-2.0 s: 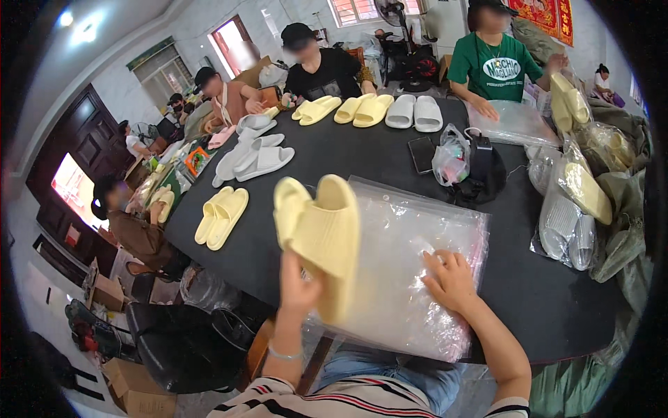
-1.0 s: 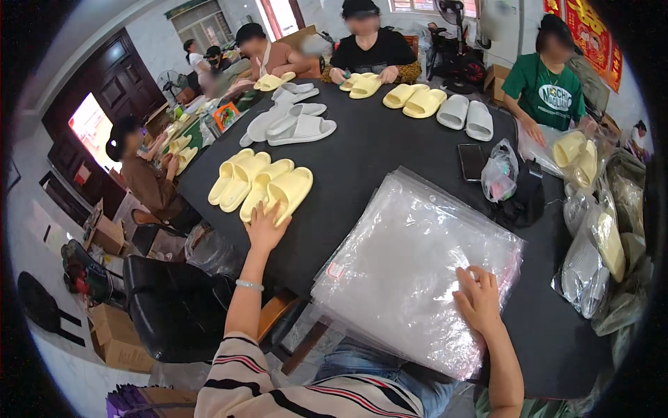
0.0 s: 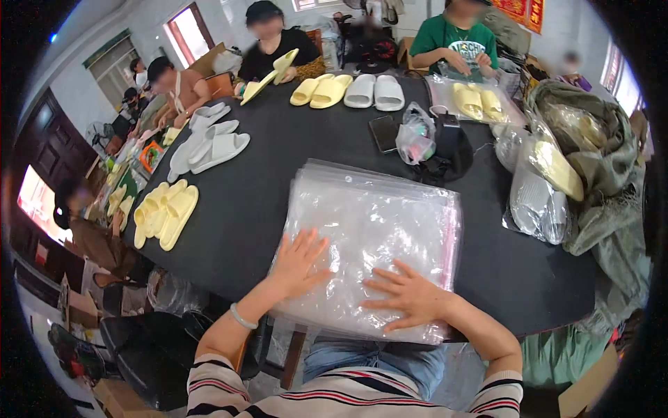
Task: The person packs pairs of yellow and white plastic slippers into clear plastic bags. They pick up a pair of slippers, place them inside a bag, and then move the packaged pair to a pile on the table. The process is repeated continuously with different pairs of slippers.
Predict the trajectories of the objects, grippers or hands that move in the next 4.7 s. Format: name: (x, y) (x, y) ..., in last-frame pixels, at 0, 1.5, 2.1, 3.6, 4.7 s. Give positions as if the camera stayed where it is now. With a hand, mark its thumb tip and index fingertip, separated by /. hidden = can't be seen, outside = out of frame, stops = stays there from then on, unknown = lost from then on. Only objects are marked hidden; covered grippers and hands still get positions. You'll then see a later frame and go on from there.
pair of yellow slippers: (556, 170) (556, 170) (577, 141) (381, 262) (384, 258)
clear plastic bag: (552, 164) (552, 164) (578, 145) (371, 264) (371, 261)
left hand: (326, 273)/(324, 240) (338, 220)/(324, 192) (343, 219)/(326, 192) (295, 224)/(301, 204) (270, 276)/(268, 256)
right hand: (387, 330)/(365, 302) (471, 224)/(473, 196) (585, 165)/(586, 160) (457, 261)/(442, 277) (463, 319)/(456, 317)

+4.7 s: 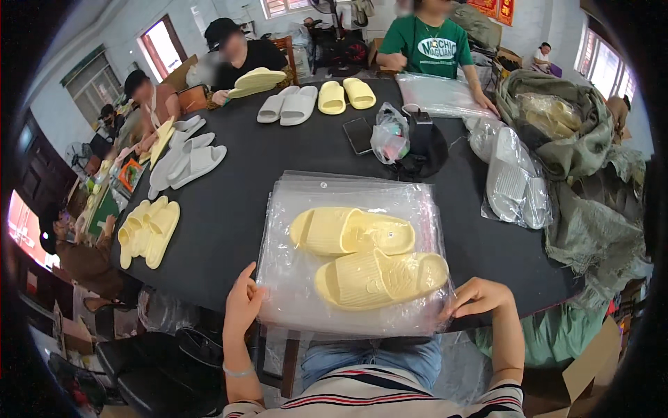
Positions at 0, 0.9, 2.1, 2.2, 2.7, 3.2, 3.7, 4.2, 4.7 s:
pair of yellow slippers: (367, 257) (425, 255) (394, 301) (326, 212) (244, 133) stops
pair of white slippers: (517, 183) (517, 183) (517, 183) (517, 183) (517, 183) (517, 183) (517, 183) (517, 183) (503, 209)
clear plastic bag: (517, 185) (517, 185) (517, 185) (517, 185) (517, 185) (517, 185) (517, 185) (517, 185) (499, 210)
left hand: (257, 286)/(252, 266) (312, 260)/(291, 233) (322, 263)/(308, 239) (323, 262)/(308, 238) (322, 262)/(307, 238) (316, 259)/(298, 228) (300, 231)/(289, 205) (311, 270)/(305, 238) (317, 268)/(309, 237)
right hand: (453, 309)/(445, 307) (452, 267)/(442, 256) (393, 295)/(361, 273) (307, 202)/(286, 189) (316, 263)/(292, 230) (399, 262)/(400, 233) (396, 269)/(395, 235) (445, 227)/(447, 195) (516, 178)/(518, 182)

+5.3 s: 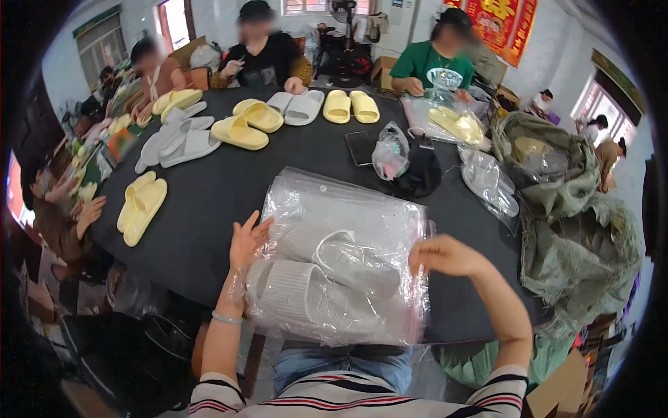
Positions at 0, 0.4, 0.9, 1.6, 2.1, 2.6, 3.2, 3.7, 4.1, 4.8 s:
pair of white slippers: (324, 280) (326, 272) (339, 262) (343, 254) (327, 266) (320, 276) (336, 250) (339, 261) (340, 266) (372, 270)
clear plastic bag: (334, 277) (333, 274) (339, 267) (344, 264) (336, 269) (330, 270) (340, 262) (338, 266) (341, 272) (331, 273)
left hand: (240, 223)/(261, 211) (268, 231)/(264, 214) (278, 233)/(276, 211) (267, 231)/(267, 209) (262, 230)/(262, 216) (251, 223)/(253, 213) (255, 236)/(258, 216) (287, 247)/(282, 224) (286, 255)/(283, 230) (295, 259)/(284, 234)
right hand: (415, 260)/(412, 269) (394, 291)/(383, 292) (419, 286)/(408, 263) (404, 263)/(389, 248) (407, 270)/(403, 254) (398, 304)/(385, 301) (431, 257)/(435, 238) (392, 320)/(372, 295) (392, 294)/(375, 272) (376, 275)/(366, 257)

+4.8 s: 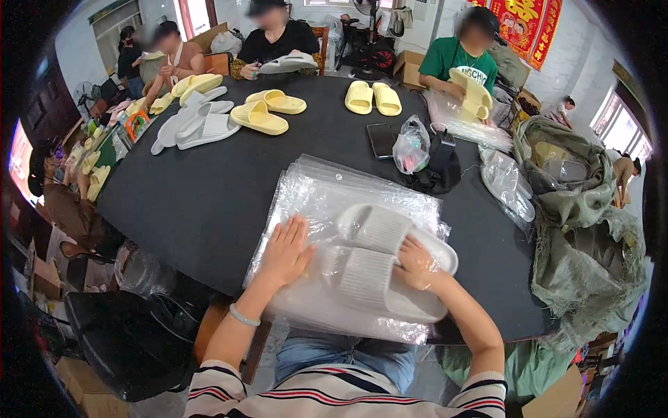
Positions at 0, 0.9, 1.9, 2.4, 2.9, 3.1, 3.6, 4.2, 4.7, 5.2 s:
pair of white slippers: (386, 263) (403, 234) (380, 246) (372, 241) (382, 259) (363, 258) (200, 213) (153, 177) stops
left hand: (309, 247)/(300, 220) (280, 279)/(268, 252) (257, 280)/(252, 254) (268, 228)/(269, 206) (341, 260)/(367, 242) (344, 257)/(353, 248) (193, 199)/(194, 194) (255, 221)/(254, 203) (257, 220)/(247, 197) (282, 236)/(276, 201)
right hand: (390, 269)/(382, 250) (426, 240)/(418, 219) (374, 242)/(380, 231) (376, 232)/(380, 215) (402, 213)/(395, 210) (392, 216)/(380, 219) (387, 226)/(379, 226) (380, 243)/(379, 224) (406, 212)/(414, 189) (469, 204)/(477, 192)

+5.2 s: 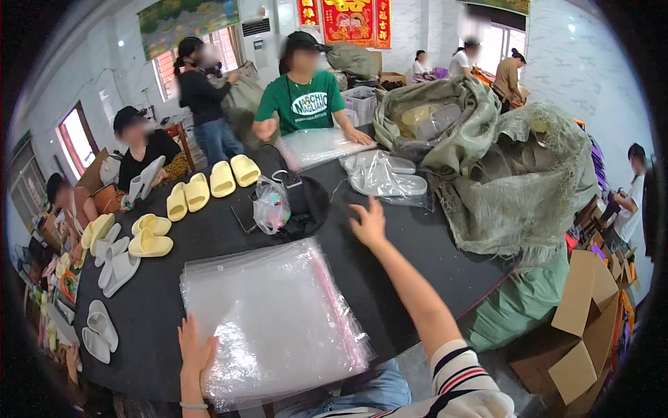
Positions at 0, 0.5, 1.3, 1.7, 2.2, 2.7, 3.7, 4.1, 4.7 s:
pair of white slippers: (387, 178) (385, 174) (400, 241) (392, 235) (217, 316) (243, 318) (235, 327) (249, 318) (339, 295)
clear plastic bag: (387, 180) (386, 177) (406, 243) (401, 231) (243, 309) (259, 314) (256, 322) (266, 317) (269, 325)
left hand: (212, 339)/(190, 313) (216, 339)/(198, 314) (218, 340)/(200, 316) (219, 338)/(201, 315) (219, 339)/(202, 314) (204, 347)/(192, 328) (200, 359)/(189, 340) (239, 352)/(220, 329) (255, 359)/(222, 333)
right hand: (351, 220)/(352, 205) (401, 204)/(399, 200) (435, 268)/(430, 251) (396, 256)/(400, 236) (278, 356)/(258, 334) (313, 314)/(312, 309) (299, 329)/(283, 311) (264, 331)/(241, 306) (355, 296)/(340, 284)

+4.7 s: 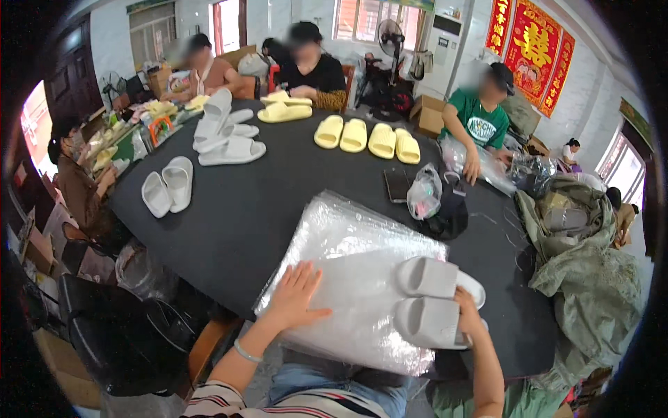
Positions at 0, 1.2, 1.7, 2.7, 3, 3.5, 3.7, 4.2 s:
pair of white slippers: (438, 303) (380, 288) (389, 291) (280, 193) stops
left hand: (329, 309)/(316, 269) (365, 305)/(364, 290) (371, 311)/(362, 306) (250, 188)/(244, 169) (325, 249)/(330, 223) (324, 242)/(322, 217) (325, 243)/(324, 217) (330, 240)/(329, 216)
right hand: (444, 311)/(440, 295) (412, 275)/(406, 274) (409, 279)/(406, 276) (412, 286)/(412, 275) (387, 307)/(392, 277) (373, 324)/(376, 288) (365, 351)/(358, 322) (551, 288)/(555, 279)

